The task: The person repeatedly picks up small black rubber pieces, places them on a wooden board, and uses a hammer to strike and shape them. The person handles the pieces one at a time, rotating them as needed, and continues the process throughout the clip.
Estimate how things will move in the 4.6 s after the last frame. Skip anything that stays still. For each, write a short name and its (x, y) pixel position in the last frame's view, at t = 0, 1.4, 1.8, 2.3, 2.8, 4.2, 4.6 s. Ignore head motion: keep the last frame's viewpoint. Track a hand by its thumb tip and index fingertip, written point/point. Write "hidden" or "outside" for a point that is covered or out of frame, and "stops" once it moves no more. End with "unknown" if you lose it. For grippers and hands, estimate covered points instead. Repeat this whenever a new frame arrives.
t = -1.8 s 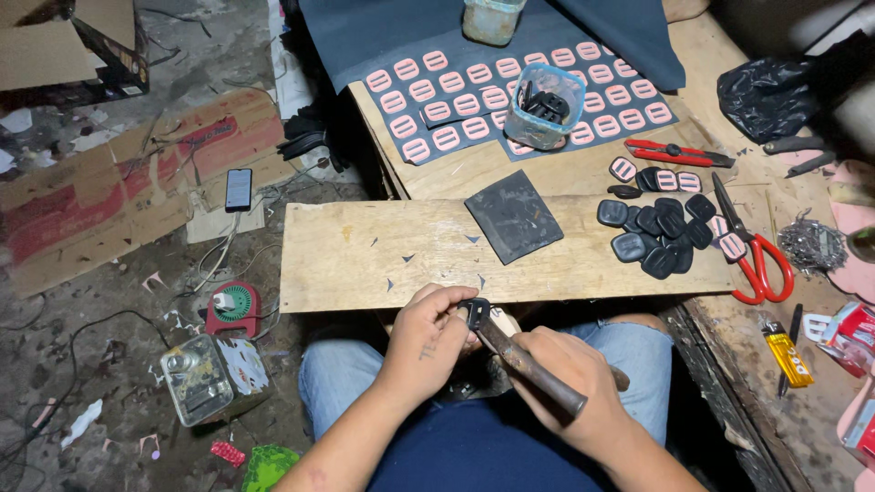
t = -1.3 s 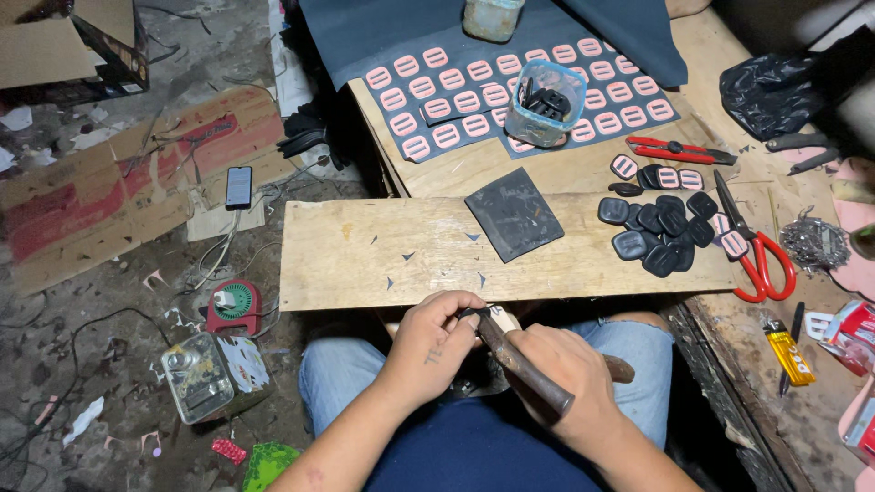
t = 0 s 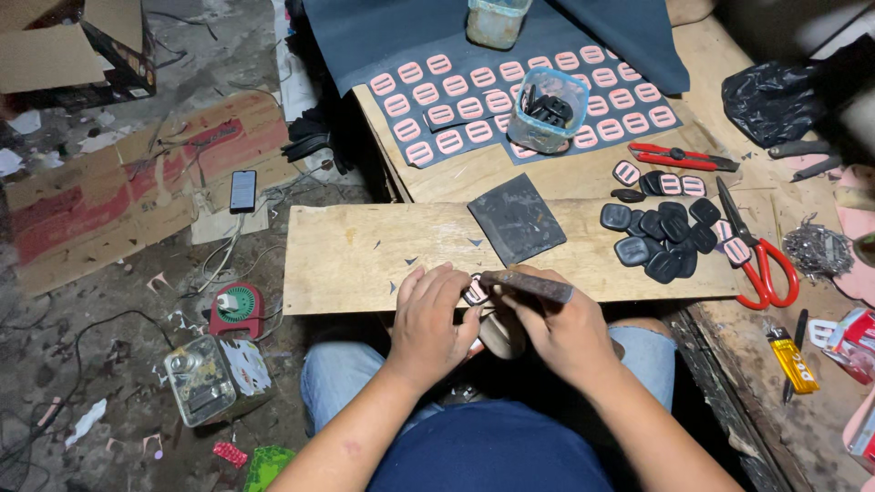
hammer with wooden handle: (530, 288) (528, 295) (534, 300) (515, 281) (544, 280) (543, 353) (578, 326)
black and pink buckle piece: (476, 291) (475, 288) (481, 292) (479, 294) (483, 286) (495, 315) (488, 291)
left hand: (474, 311)/(468, 281) (477, 308)/(465, 276) (476, 311)/(470, 282) (478, 314)/(474, 293) (473, 304)/(472, 293) (485, 321)/(493, 312) (475, 300)/(479, 289)
right hand: (516, 305)/(509, 275) (526, 320)/(504, 285) (524, 320)/(516, 284) (503, 300)/(497, 269) (540, 295)/(530, 263) (522, 361)/(508, 318) (544, 336)/(557, 315)

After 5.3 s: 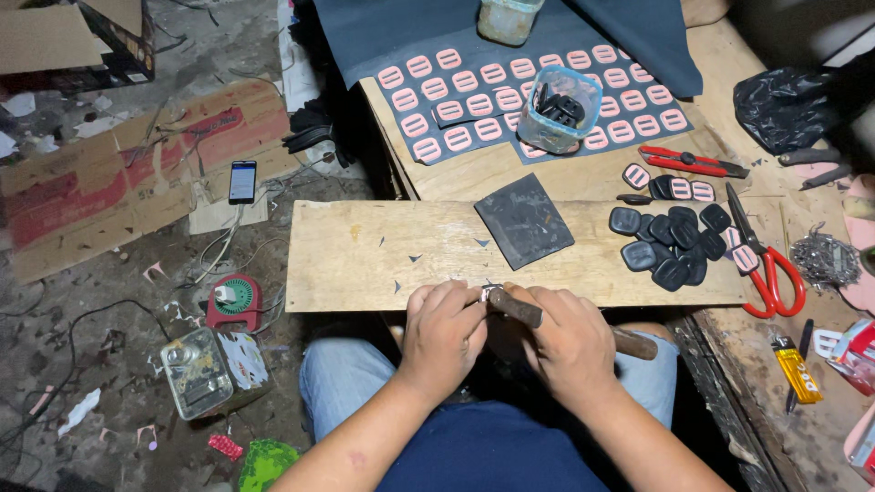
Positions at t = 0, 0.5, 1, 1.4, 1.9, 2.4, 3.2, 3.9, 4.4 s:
hammer with wooden handle: (517, 307) (519, 300) (518, 290) (529, 277) (549, 283) (535, 273) (580, 291) stops
black and pink buckle piece: (638, 256) (638, 256) (638, 256) (638, 256) (638, 256) (638, 256) (634, 255) (631, 255) (527, 310)
left hand: (484, 323)/(486, 307) (485, 322)/(487, 310) (489, 324)/(491, 310) (489, 319)/(492, 306) (465, 286)/(471, 279) (479, 290)/(484, 278) (483, 283)/(479, 269) (483, 285)/(479, 269) (519, 316)/(529, 299)
right hand: (521, 325)/(509, 290) (513, 315)/(509, 284) (510, 306)/(507, 278) (518, 296)/(512, 272) (554, 285)/(544, 251) (543, 294)/(528, 253) (565, 171)/(574, 146) (622, 264)/(649, 247) (547, 307)/(538, 294)

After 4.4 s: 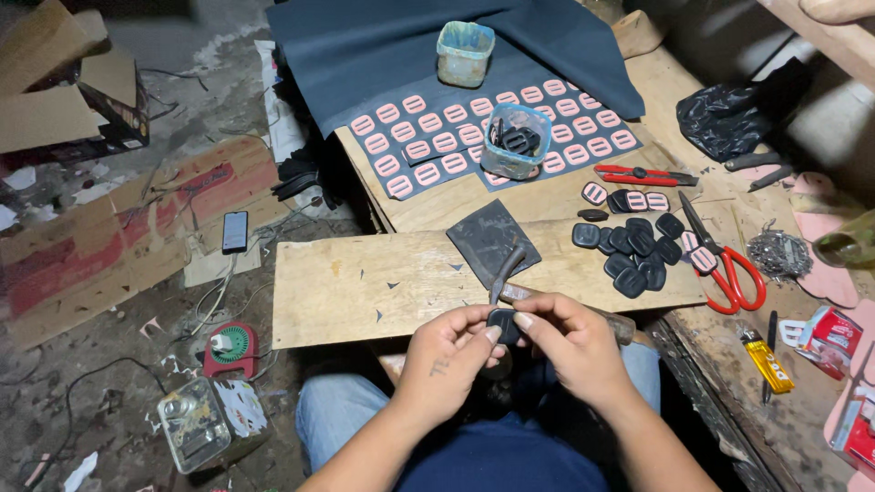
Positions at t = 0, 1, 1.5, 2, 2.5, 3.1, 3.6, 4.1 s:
black and pink buckle piece: (503, 327) (489, 344) (498, 328) (487, 336) (483, 332) (483, 346) (481, 348) (464, 317)
left hand: (496, 333)/(506, 316) (490, 354)/(487, 330) (495, 357)/(499, 321) (473, 339)/(479, 340) (478, 344)/(480, 325) (483, 353)/(484, 334) (479, 352)/(482, 338) (462, 339)/(460, 322)
right hand: (524, 323)/(516, 312) (508, 361)/(498, 349) (515, 330)/(492, 327) (509, 340)/(503, 327) (499, 345)/(499, 330) (501, 358)/(487, 335) (501, 358)/(497, 346) (535, 327)/(542, 292)

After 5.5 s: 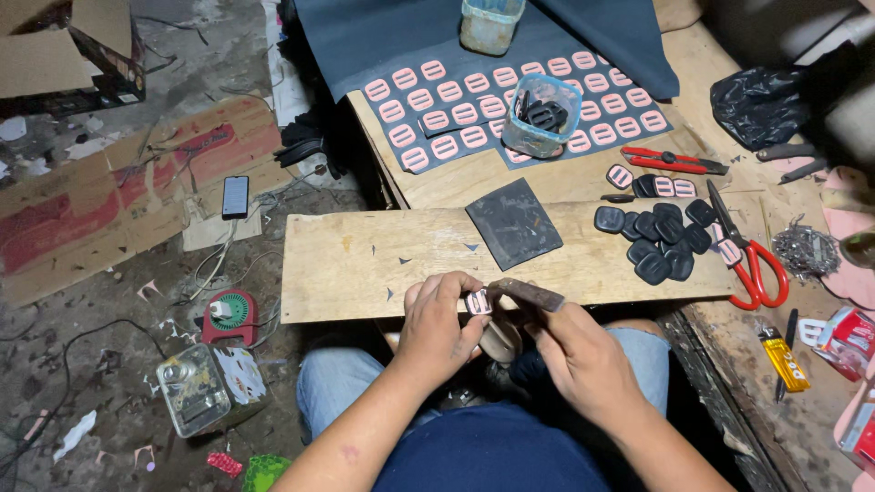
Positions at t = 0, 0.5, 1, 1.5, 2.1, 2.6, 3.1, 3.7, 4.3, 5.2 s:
hammer with wooden handle: (528, 295) (515, 316) (514, 302) (528, 298) (551, 363) (526, 380) (539, 380) (528, 387) (534, 387) (545, 376)
black and pink buckle piece: (479, 302) (480, 300) (482, 306) (476, 301) (479, 298) (488, 306) (488, 312) (492, 309) (487, 314) (491, 331)
left hand: (483, 320)/(474, 289) (481, 317)/(477, 289) (486, 320)/(478, 290) (482, 322)/(471, 284) (478, 302)/(479, 282) (486, 311)/(491, 296) (482, 313)/(488, 300) (480, 311)/(488, 295) (473, 320)/(486, 304) (488, 341)/(497, 329)
right hand: (540, 335)/(530, 306) (533, 350)/(520, 306) (514, 338)/(508, 309) (530, 334)/(523, 308) (526, 366)/(528, 342) (521, 379)/(517, 355) (528, 384)/(524, 357) (516, 384)/(518, 365) (526, 388)/(523, 363) (519, 381)/(523, 360)

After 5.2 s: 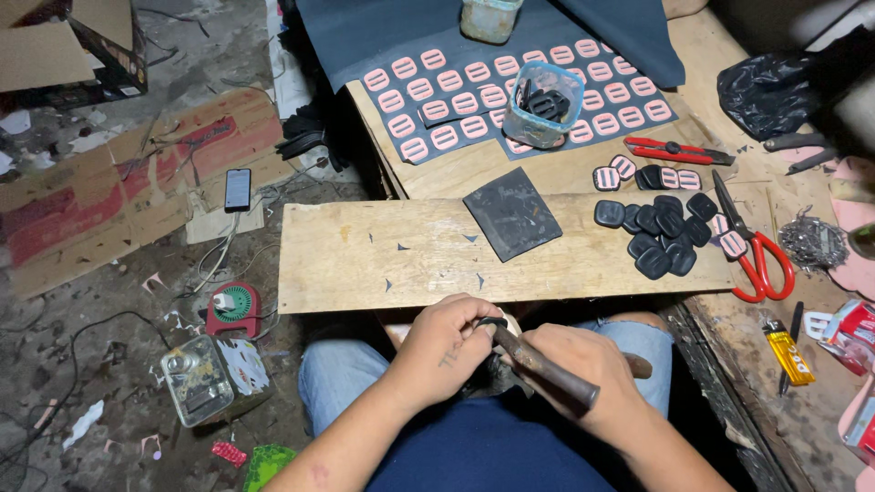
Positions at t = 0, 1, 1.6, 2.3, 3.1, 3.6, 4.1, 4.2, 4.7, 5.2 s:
hammer with wooden handle: (544, 369) (540, 376) (544, 345) (508, 281) (508, 293) (533, 294) (509, 276) (516, 274) (504, 270) (528, 277)
black and pink buckle piece: (491, 324) (498, 326) (477, 289) (472, 281) (474, 281) (478, 285) (475, 291) (478, 293) (470, 292) (482, 289)
left hand: (487, 333)/(496, 322) (481, 331)/(498, 315) (464, 296)/(468, 281) (466, 302)/(464, 280) (467, 300)/(462, 273) (470, 305)/(467, 278) (471, 318)/(479, 302) (471, 320)/(480, 301) (477, 322)/(482, 301) (481, 313)/(480, 297)
right hand: (518, 373)/(522, 353) (516, 379)/(524, 362) (539, 343)/(540, 322) (506, 302)/(495, 263) (514, 322)/(494, 276) (528, 321)/(515, 280) (503, 299)/(496, 263) (509, 297)/(499, 270) (498, 295)/(491, 268) (532, 289)/(526, 246)

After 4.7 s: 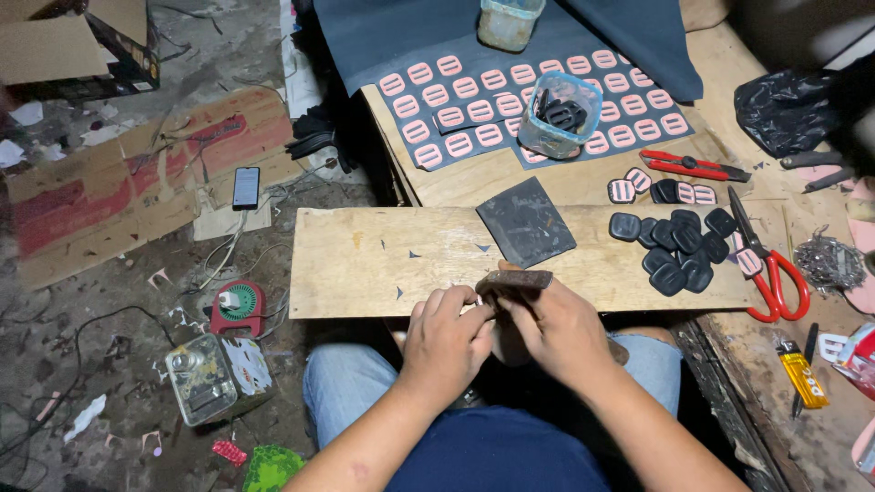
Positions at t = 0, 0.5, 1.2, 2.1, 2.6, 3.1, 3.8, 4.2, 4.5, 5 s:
hammer with wooden handle: (517, 282) (541, 289) (525, 285) (570, 302) stops
black and pink buckle piece: (480, 301) (492, 299) (489, 292) (510, 325) (512, 300) hidden hidden hidden hidden hidden
black buckle piece: (625, 227) (625, 227) (625, 227) (625, 227) (625, 227) (621, 227) (616, 227) (527, 315) (517, 319) (512, 328)
left hand: (486, 332)/(491, 311) (490, 322)/(490, 307) (477, 301)/(479, 286) (501, 328)/(509, 308) (484, 304)/(489, 287) (479, 319)/(487, 296) (479, 319)/(489, 292) (519, 321)/(527, 295) (507, 329)/(514, 307) (509, 337)/(511, 307)
right hand: (508, 306)/(502, 278) (543, 300)/(538, 257) (539, 308)/(521, 272) (528, 321)/(518, 309) (534, 300)/(523, 290) (593, 155)/(590, 144) (615, 230)/(633, 215) (545, 311)/(533, 289) (525, 326)/(520, 303) (524, 342)/(512, 320)

